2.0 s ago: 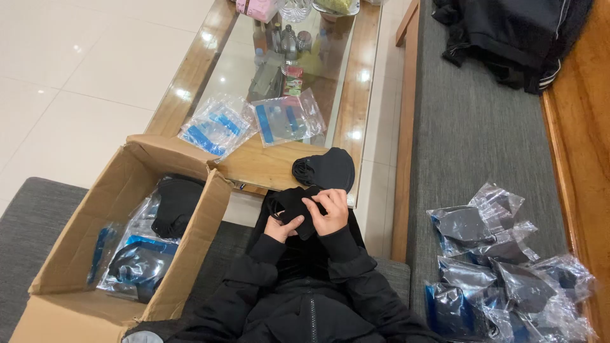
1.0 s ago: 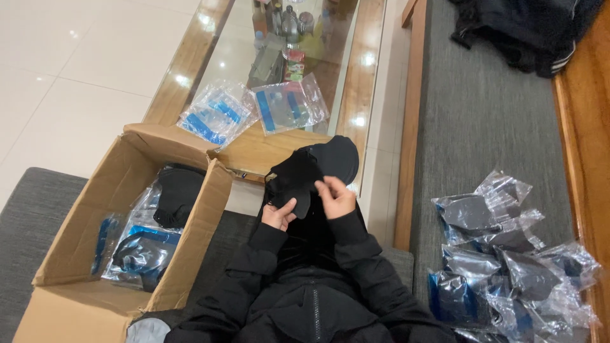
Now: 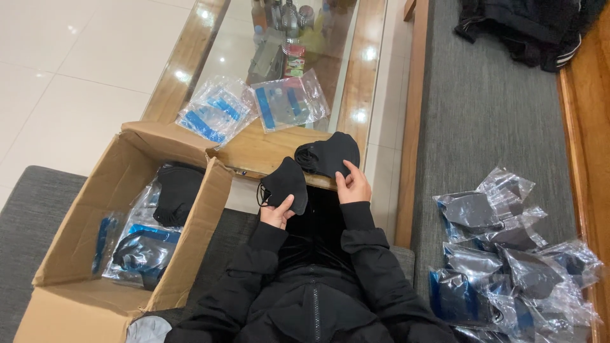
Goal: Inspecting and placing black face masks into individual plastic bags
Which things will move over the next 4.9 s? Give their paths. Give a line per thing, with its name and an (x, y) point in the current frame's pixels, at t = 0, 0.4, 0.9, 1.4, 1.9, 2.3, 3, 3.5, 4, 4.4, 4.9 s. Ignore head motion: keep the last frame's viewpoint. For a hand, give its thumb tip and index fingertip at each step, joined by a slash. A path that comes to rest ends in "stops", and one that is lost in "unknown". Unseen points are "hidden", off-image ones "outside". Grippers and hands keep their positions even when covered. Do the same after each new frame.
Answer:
black face mask: (285, 185) (288, 186) (296, 188) (295, 191) (291, 188) (291, 187) (306, 166) (332, 153) stops
left hand: (292, 195)/(287, 191) (295, 193)/(287, 191) (295, 204)/(291, 204) (300, 199)/(295, 198) (299, 195)/(294, 195) (299, 197)/(294, 195) (301, 199)/(294, 201) stops
right hand: (338, 173)/(345, 162) (329, 176)/(332, 167) (311, 192)/(314, 175) (311, 187)/(312, 180) (304, 196)/(307, 192) (310, 193)/(308, 185) (324, 176)/(328, 171) (345, 165)/(349, 163) (334, 171)/(338, 162) (335, 173)/(338, 162) (317, 182)/(318, 176)

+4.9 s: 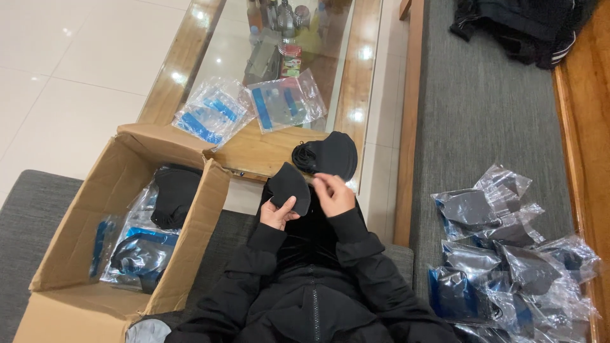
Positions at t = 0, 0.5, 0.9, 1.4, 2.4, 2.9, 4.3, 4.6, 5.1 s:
stack of black face masks: (327, 156) (327, 156) (327, 156) (327, 156) (317, 177) (325, 175) (324, 176) (326, 173) (329, 162)
black face mask: (289, 188) (283, 191) (318, 152) (331, 154) hidden hidden hidden hidden hidden
left hand: (295, 198)/(290, 201) (294, 197)/(289, 197) (293, 197)/(292, 191) (295, 197)/(293, 190) (304, 184)/(299, 167) (316, 174)/(317, 151) (319, 182)/(325, 153) (311, 174)/(328, 149) (318, 173)/(328, 147)
right hand: (314, 181)/(315, 175) (299, 192)/(298, 187) (332, 164)/(335, 161) (345, 165)/(353, 158) (323, 180)/(353, 149) (322, 180)/(348, 146) (325, 183)/(333, 150) (329, 177)/(332, 154) (331, 174)/(334, 146)

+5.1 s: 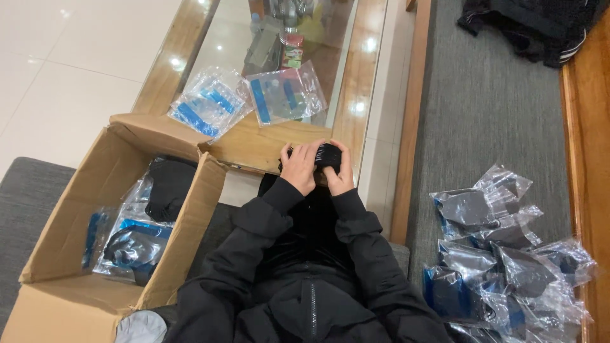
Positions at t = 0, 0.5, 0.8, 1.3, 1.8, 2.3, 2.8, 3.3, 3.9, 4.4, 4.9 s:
stack of black face masks: (323, 156) (324, 158) (323, 160) (322, 160) (308, 176) (308, 173) (334, 164) (338, 166) (338, 160) (334, 164) (333, 165)
clear plastic bag with blue print: (286, 94) (286, 94) (286, 94) (286, 94) (286, 94) (286, 94) (286, 94) (291, 148) (293, 148) (291, 143) (299, 146)
left hand: (314, 166)/(325, 140) (313, 167)/(325, 140) (305, 171)/(323, 140) (317, 168)/(303, 134) (307, 169)/(293, 147) (282, 152)/(297, 147) (295, 132)/(277, 112) (294, 192)/(282, 172) (314, 163)/(307, 159) (309, 162)/(306, 165) (318, 169)/(318, 165)
right hand: (327, 168)/(332, 139) (326, 170)/(331, 144) (322, 170)/(329, 147) (328, 169)/(335, 154) (313, 182)/(316, 165) (306, 182)/(315, 163) (331, 170)/(343, 163) (336, 172)/(349, 162) (335, 163)/(348, 153) (331, 165)/(342, 158) (330, 165)/(337, 150)

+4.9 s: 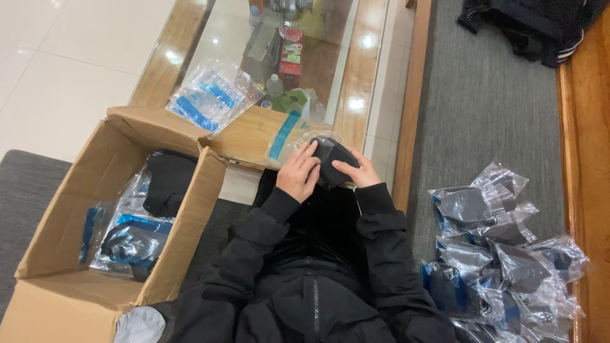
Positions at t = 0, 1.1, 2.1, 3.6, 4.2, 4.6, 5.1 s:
stack of black face masks: (333, 161) (316, 166) (306, 173) (317, 157) (452, 208) (515, 256) (497, 244)
clear plastic bag with blue print: (300, 141) (308, 161) (301, 174) (319, 156) (451, 207) (515, 256) (497, 244)
left hand: (319, 165)/(319, 161) (315, 177)/(304, 159) (300, 179)/(298, 167) (313, 168)/(310, 145) (304, 191)/(305, 182) stops
right hand: (330, 161)/(338, 147) (325, 175)/(331, 166) (344, 168)/(357, 153) (321, 172)/(329, 165) (447, 222)/(469, 227) (519, 263)/(538, 280) (525, 263)/(562, 280)

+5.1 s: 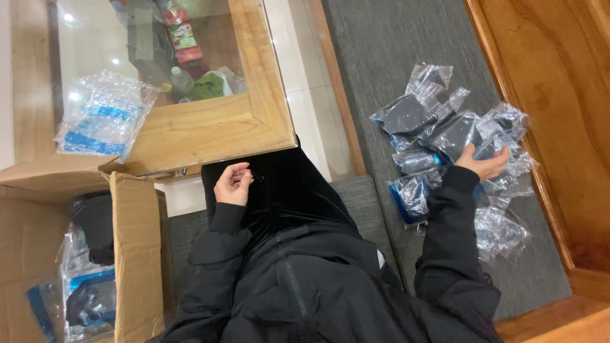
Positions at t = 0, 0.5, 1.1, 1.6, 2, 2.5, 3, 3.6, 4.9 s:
stack of black face masks: (95, 226) (95, 226) (95, 226) (93, 222) (95, 219) outside (232, 141) (228, 133) (211, 165)
left hand: (247, 172)/(248, 165) (214, 208)/(199, 181) (97, 221)/(76, 223) (102, 218)/(69, 231) (105, 217)/(81, 225) outside (242, 146)/(232, 130) (229, 143)/(220, 112) (234, 169)/(232, 163)
right hand: (473, 146)/(506, 146) (274, 159)/(272, 152) (246, 190)/(241, 189) (248, 192)/(242, 191) (248, 191)/(242, 190) (242, 192)/(235, 192) (239, 146)/(234, 118) (245, 137)/(242, 120) (232, 162)/(233, 145)

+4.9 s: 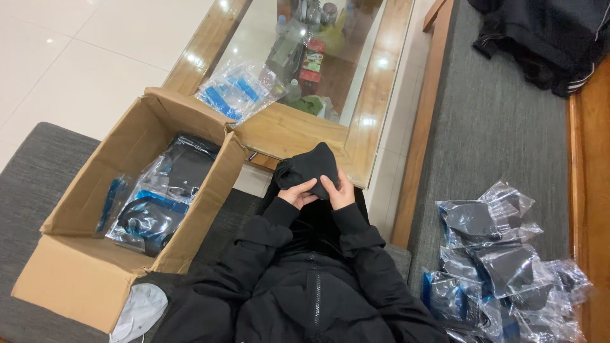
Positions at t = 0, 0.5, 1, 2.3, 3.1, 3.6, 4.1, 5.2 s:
stack of black face masks: (309, 169) (302, 169) (302, 169) (295, 167) (298, 168) stops
right hand: (322, 175)/(328, 162) (323, 186)/(337, 166) (321, 187)/(331, 166) (356, 171)/(360, 174) (348, 176)/(353, 167) (331, 179)/(332, 164) (319, 183)/(330, 161) (336, 176)/(338, 172)

